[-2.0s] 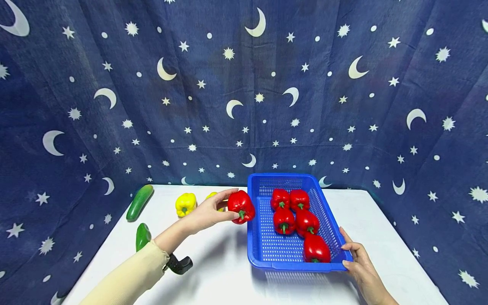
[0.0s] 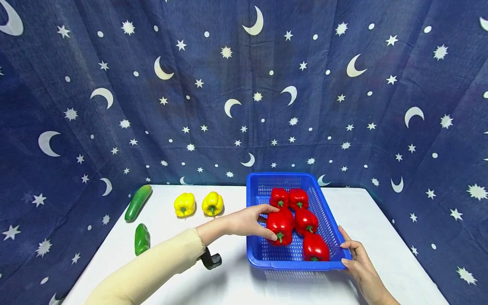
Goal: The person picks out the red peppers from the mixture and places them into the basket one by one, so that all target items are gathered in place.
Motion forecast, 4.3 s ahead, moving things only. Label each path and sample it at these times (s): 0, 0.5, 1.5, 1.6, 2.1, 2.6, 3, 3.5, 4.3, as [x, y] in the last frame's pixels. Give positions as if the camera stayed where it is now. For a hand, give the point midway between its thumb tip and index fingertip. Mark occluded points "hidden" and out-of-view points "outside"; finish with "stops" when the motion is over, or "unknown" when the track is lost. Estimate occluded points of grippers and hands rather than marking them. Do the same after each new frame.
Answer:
red bell pepper: [280, 228] [284, 238] [288, 244] [288, 244] [289, 246] stops
left hand: [280, 226] [286, 236] [289, 243] [289, 244] stops

